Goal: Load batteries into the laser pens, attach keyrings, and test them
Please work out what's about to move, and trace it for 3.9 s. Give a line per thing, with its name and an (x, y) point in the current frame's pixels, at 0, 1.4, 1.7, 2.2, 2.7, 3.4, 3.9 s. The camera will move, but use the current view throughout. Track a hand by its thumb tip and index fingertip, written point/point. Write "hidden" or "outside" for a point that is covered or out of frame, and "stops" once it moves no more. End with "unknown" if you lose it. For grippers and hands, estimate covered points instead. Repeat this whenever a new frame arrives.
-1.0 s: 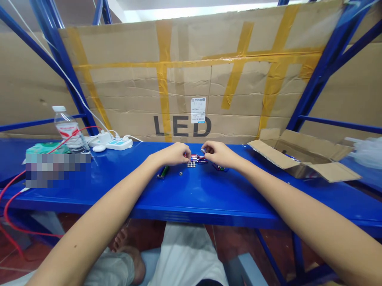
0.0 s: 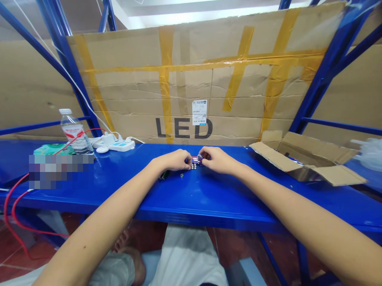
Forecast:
left hand: (189, 168)/(190, 169) (185, 162)/(185, 163) (197, 152)/(200, 152) (184, 163)/(189, 165) (183, 168)/(186, 171) (181, 167)/(187, 167) (197, 154)/(199, 151)

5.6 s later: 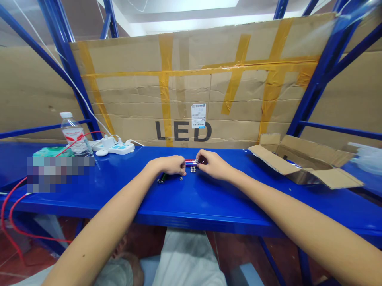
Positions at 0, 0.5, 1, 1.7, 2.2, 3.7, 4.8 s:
small metal pen end cap: (181, 179) (181, 179) (181, 179) (188, 162) (194, 151) (196, 154) hidden
left hand: (184, 175)/(183, 174) (192, 157)/(195, 158) (188, 160)/(192, 162) (185, 173)/(186, 174) (192, 155)/(193, 155) (198, 155)/(196, 158) (199, 156)/(198, 157)
right hand: (200, 164)/(198, 162) (199, 163)/(198, 162) (201, 161)/(201, 159) (201, 163)/(199, 162) (199, 156)/(195, 155) (204, 156)/(201, 157) (203, 155)/(201, 158)

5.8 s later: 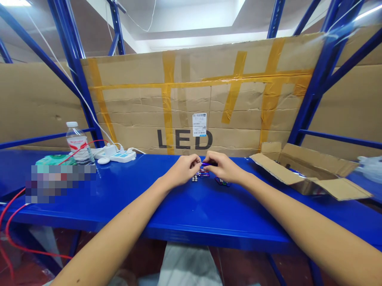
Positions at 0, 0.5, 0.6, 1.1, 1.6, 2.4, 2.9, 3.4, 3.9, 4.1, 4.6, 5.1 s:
blue-purple laser pen: (206, 164) (204, 162) (204, 162) (206, 162) (206, 163) (201, 159) (203, 164) (194, 154) (192, 150) (191, 150) (185, 154) (192, 157)
metal keyring clasp: hidden hidden hidden hidden hidden hidden hidden hidden hidden hidden (206, 187) (206, 163)
left hand: (200, 165)/(200, 168) (200, 164)/(200, 167) (200, 164)/(200, 166) (201, 163)/(202, 167) (202, 165)/(203, 167) (201, 166)/(203, 161) (209, 175)/(206, 156) (201, 164)/(195, 146) (200, 160)/(192, 141) (198, 160)/(191, 140) (188, 158)/(187, 144) (201, 157)/(198, 161)
right hand: (204, 167)/(207, 167) (204, 166)/(202, 168) (204, 168)/(202, 165) (205, 165)/(205, 168) (205, 166)/(205, 170) (203, 161)/(201, 163) (199, 160)/(203, 161) (214, 178)/(218, 177) (211, 186)/(213, 184) (210, 187)/(213, 186) (212, 192)/(207, 189) (203, 164)/(205, 168)

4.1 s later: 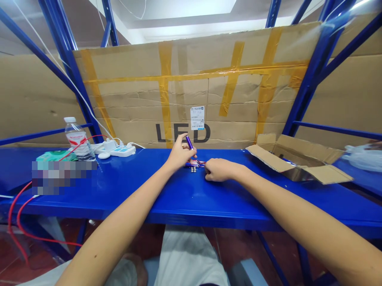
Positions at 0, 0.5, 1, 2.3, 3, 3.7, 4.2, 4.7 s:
blue-purple laser pen: (189, 143) (183, 146) (191, 150) (193, 152) (197, 157) (198, 157) (198, 155) (196, 153)
metal keyring clasp: hidden (204, 177) (204, 154) (203, 155) (205, 153) (204, 155) (204, 152) (204, 150)
left hand: (196, 152)/(189, 133) (187, 150)/(186, 137) (199, 149)/(197, 153) (199, 152)/(193, 156) (202, 158)/(200, 158) (200, 159)/(201, 159) (202, 157)/(204, 155) (200, 156)/(204, 154)
right hand: (208, 177)/(211, 176) (210, 181)/(205, 178) (201, 155)/(203, 159) (200, 151)/(203, 152) (206, 154)/(208, 155) (204, 154)/(206, 157) (205, 153)/(207, 155) (206, 151)/(207, 154)

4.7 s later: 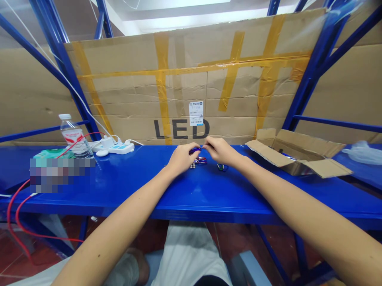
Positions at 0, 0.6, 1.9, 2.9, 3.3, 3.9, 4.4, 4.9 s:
blue-purple laser pen: (195, 149) (196, 147) (202, 146) (201, 147) (201, 147) (201, 147) (201, 147) (206, 144)
left hand: (199, 152)/(203, 150) (194, 148)/(194, 145) (172, 127)/(189, 135) (174, 130)/(189, 136) stops

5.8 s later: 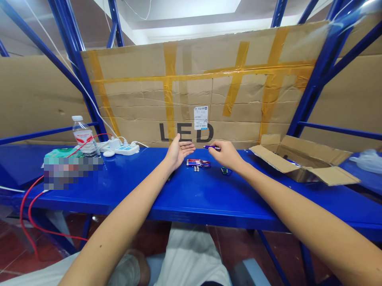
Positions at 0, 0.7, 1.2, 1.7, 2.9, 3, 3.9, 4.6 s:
blue-purple laser pen: (211, 147) (211, 148) (211, 149) (209, 150) (198, 150) (198, 150) (196, 159) (196, 160)
metal keyring clasp: hidden hidden hidden hidden (206, 152) (206, 152) (204, 160) (204, 161)
left hand: (179, 134)/(192, 140) (179, 133)/(193, 141) (179, 133)/(192, 140) (178, 133)/(191, 140) (195, 150)/(196, 151) (194, 150)/(195, 151) (190, 158)/(192, 159) (191, 159)/(192, 159)
right hand: (210, 148)/(208, 151) (210, 148)/(208, 151) (210, 150)/(209, 154) (209, 151)/(208, 155) (206, 154)/(203, 150) (206, 152)/(204, 152) (203, 158)/(201, 160) (203, 157)/(203, 162)

